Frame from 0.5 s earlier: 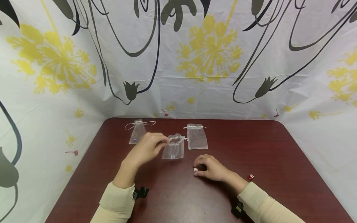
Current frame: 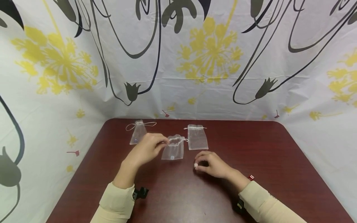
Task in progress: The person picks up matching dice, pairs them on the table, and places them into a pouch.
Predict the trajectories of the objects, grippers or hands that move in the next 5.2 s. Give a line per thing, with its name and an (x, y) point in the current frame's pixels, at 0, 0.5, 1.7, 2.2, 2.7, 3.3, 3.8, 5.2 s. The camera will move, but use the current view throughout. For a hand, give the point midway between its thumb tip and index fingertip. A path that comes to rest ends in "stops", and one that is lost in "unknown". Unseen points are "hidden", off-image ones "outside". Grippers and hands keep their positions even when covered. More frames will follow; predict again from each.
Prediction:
sheer white drawstring pouch: (173, 149) (176, 146) (178, 148) (179, 146) (180, 143) (175, 141) (162, 142) (168, 130)
white die: (196, 165) (200, 133) (178, 158) (181, 157) (182, 151) (178, 148) (166, 149) (170, 139)
left hand: (172, 144) (174, 142) (180, 143) (175, 136) (166, 133) (154, 133) (146, 131) (151, 116)
right hand: (198, 166) (202, 135) (191, 138) (196, 141) (200, 139) (198, 133) (183, 129) (182, 112)

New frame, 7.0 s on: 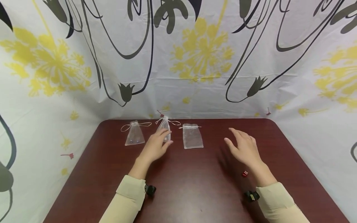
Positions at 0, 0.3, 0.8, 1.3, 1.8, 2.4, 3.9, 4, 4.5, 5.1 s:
red die with white pips: (245, 173) (245, 173) (245, 173) (245, 173) (245, 173) (245, 173) (222, 150) (218, 151) (198, 150) (189, 171)
left hand: (175, 136) (185, 142) (194, 149) (195, 153) (194, 153) unknown
right hand: (230, 133) (233, 137) (238, 147) (240, 152) (241, 158) (243, 169) (220, 151) (215, 152) (194, 152) (186, 173)

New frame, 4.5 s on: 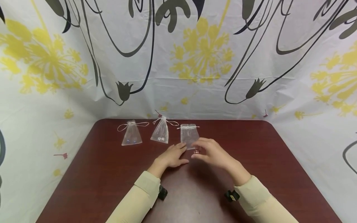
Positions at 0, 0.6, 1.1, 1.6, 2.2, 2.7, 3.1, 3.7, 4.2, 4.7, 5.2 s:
red die with white pips: (197, 152) (187, 173) (187, 175) stops
red die with white pips: (245, 197) (245, 197) (245, 197) (245, 197) (245, 197) (245, 197) (245, 197) (245, 197) (245, 195) (244, 184) (235, 161)
right hand: (194, 153) (184, 174) (186, 175) (208, 163) (221, 161) (239, 163) (242, 172) (244, 184) (245, 193) (244, 186) (236, 164)

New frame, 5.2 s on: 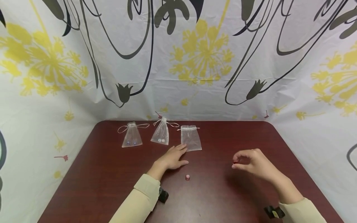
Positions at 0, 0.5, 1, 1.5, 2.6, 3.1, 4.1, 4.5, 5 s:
red die with white pips: (235, 162) (209, 163) (195, 174) (195, 176) (197, 178) stops
right hand: (237, 166) (211, 166) (196, 177) (194, 178) (200, 134) (203, 134) (207, 129) (210, 125) (208, 129)

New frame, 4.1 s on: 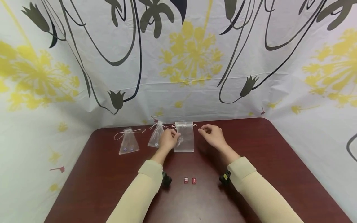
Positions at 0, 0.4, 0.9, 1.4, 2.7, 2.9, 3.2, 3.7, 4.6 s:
sheer white drawstring pouch: (185, 137) (183, 134) (181, 140) (180, 148) (179, 159) (175, 158) (173, 153) stops
red die with white pips: (186, 180) (186, 180) (186, 180) (186, 180) (186, 180) (186, 180) (186, 180) (186, 180) (189, 155)
left hand: (182, 135) (180, 135) (176, 140) (175, 144) (176, 149) (172, 149) (168, 147) (166, 146) (165, 147)
right hand: (202, 129) (204, 126) (201, 129) (193, 139) (184, 148) (183, 149) (186, 149) (187, 169) (191, 158)

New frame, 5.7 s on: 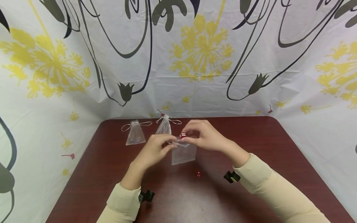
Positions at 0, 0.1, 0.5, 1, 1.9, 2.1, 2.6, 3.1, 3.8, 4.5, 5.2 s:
sheer white drawstring pouch: (184, 152) (183, 152) (182, 151) (178, 149) (177, 149) (177, 149) (176, 149) (177, 150) (181, 150) (178, 152) (178, 141)
red die with white pips: (183, 135) (182, 136) (180, 149) (176, 158) (177, 158) (177, 158) (176, 159) (176, 160) (180, 160) (174, 162) (177, 150)
red die with white pips: (199, 173) (199, 173) (199, 173) (199, 173) (199, 173) (199, 173) (198, 172) (202, 141) (194, 133) (178, 160) (181, 150)
left hand: (181, 145) (180, 145) (179, 145) (176, 145) (175, 145) (174, 145) (174, 145) (175, 146) (179, 146) (179, 145) (170, 130)
right hand: (185, 139) (184, 139) (184, 137) (196, 136) (199, 161) (198, 168) (199, 174) (203, 145) (196, 138) (189, 143) (196, 138)

